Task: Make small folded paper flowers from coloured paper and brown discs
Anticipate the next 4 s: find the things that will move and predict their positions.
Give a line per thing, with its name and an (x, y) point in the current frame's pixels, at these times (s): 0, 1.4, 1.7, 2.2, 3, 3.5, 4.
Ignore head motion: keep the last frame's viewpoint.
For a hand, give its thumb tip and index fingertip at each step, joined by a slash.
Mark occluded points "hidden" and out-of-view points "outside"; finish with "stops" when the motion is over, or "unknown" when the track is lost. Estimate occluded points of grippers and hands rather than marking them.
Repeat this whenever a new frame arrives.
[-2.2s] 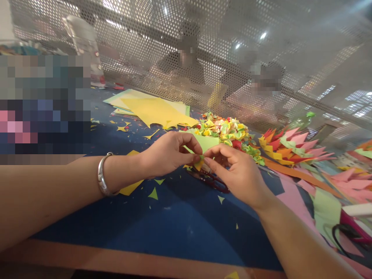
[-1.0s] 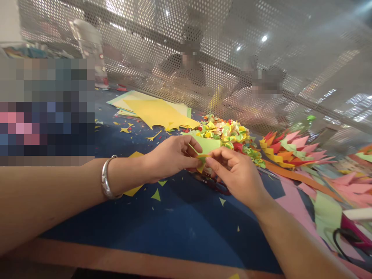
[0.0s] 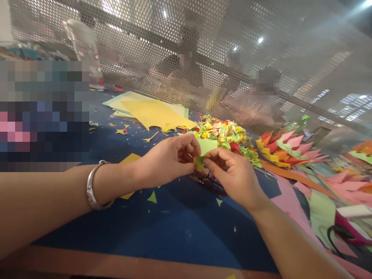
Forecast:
small yellow and green folded paper flower: (199, 162) (202, 157) (199, 158) (195, 160) (199, 155) stops
left hand: (196, 168)/(199, 157) (199, 157)/(197, 154) (202, 157)/(193, 152) (196, 158)/(191, 152) (192, 158)/(194, 152) (196, 159)/(197, 154) (194, 156)/(202, 154)
right hand: (204, 160)/(203, 163) (205, 159)/(205, 163) (205, 160)/(203, 162) (202, 162)/(198, 164) (208, 152)/(204, 163) (202, 158)/(202, 164) (207, 154)/(206, 161)

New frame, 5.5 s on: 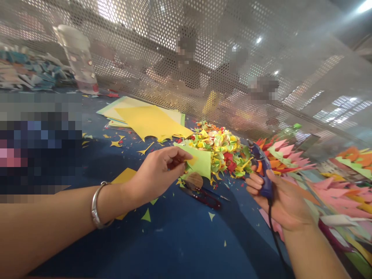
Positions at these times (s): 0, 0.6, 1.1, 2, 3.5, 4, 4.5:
small yellow and green folded paper flower: (188, 161) (192, 158) (193, 161) (197, 164) (196, 164) (196, 162) (189, 159)
blue hot glue gun: (263, 169) (256, 176) (238, 178) (242, 186) (243, 188) (244, 187) (240, 177)
left hand: (186, 165)/(190, 161) (185, 162)/(191, 157) (187, 164)/(193, 159) (187, 168)/(197, 165) (187, 169)/(186, 165) (188, 166)/(189, 159) (189, 162)/(189, 156)
right hand: (262, 169)/(262, 176) (258, 179)/(250, 179) (231, 184)/(227, 193) (227, 195)/(223, 192) (226, 196)/(222, 200) (226, 196)/(224, 202) (232, 181)/(239, 195)

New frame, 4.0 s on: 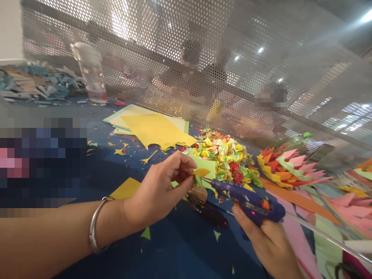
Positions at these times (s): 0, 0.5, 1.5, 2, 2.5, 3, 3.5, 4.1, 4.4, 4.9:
small yellow and green folded paper flower: (200, 174) (193, 170) (197, 184) (196, 188) (200, 187) (200, 188) (201, 185) (199, 184) stops
blue hot glue gun: (253, 203) (248, 190) hidden hidden hidden hidden hidden hidden hidden hidden
left hand: (192, 178)/(193, 171) (193, 174)/(193, 167) (198, 186)/(196, 181) (197, 192)/(199, 185) (201, 186)/(196, 190) (201, 187)/(194, 192) (202, 183)/(196, 189) (199, 179)/(196, 185) (202, 193)/(197, 189) (201, 192)/(193, 193)
right hand: (234, 213)/(231, 220) (239, 195)/(248, 211) (221, 191)/(226, 193) (203, 185)/(202, 193) (204, 186)/(202, 195) (206, 187)/(205, 194) (207, 188)/(206, 195) (206, 191)/(205, 196) (207, 190)/(206, 198) (205, 192)/(204, 200)

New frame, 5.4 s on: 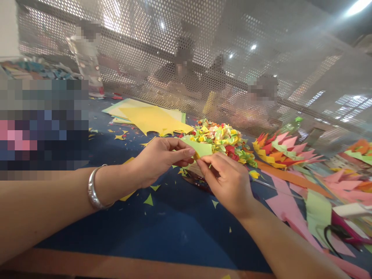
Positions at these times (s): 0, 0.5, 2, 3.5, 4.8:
left hand: (197, 152)/(195, 157) (200, 156)/(198, 156) (198, 157)/(195, 158) (197, 165)/(196, 157) (195, 171)/(196, 164)

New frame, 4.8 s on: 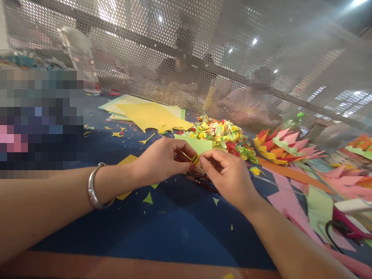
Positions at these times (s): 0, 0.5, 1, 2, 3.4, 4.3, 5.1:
small yellow and green folded paper flower: (195, 159) (197, 161) (199, 161) (195, 164) (190, 163) (192, 151) (196, 155)
blue hot glue gun: hidden hidden hidden hidden (247, 174) (247, 174) (270, 166)
left hand: (196, 167)/(196, 160) (199, 169)/(198, 161) (199, 166)/(198, 161) (193, 163)/(193, 162) (190, 163)/(189, 160) (191, 150)/(186, 148) (195, 153)/(187, 155)
right hand: (201, 159)/(199, 166) (201, 160)/(200, 166) (202, 160)/(201, 166) (201, 164)/(198, 169) (195, 165)/(195, 171) (248, 187)/(254, 185) (269, 164)/(261, 165)

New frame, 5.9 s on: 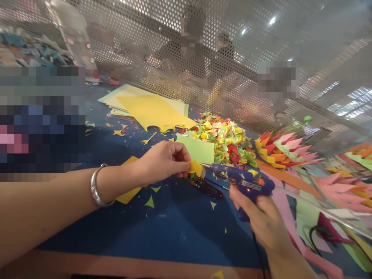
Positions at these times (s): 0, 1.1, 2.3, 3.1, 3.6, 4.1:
small yellow and green folded paper flower: (196, 168) (193, 173) (192, 175) (195, 169) (200, 167) (201, 166)
blue hot glue gun: (246, 181) (234, 187) (235, 187) (251, 185) (236, 183) hidden
left hand: (193, 167)/(189, 166) (191, 171)/(190, 172) (189, 174)/(190, 176) (192, 164)/(191, 165) (195, 168)/(190, 166) (200, 165)/(195, 170)
right hand: (231, 189)/(238, 207) (224, 194)/(220, 192) (225, 194)/(222, 196) (241, 186)/(243, 199) (239, 186)/(248, 198) (207, 172)/(205, 180)

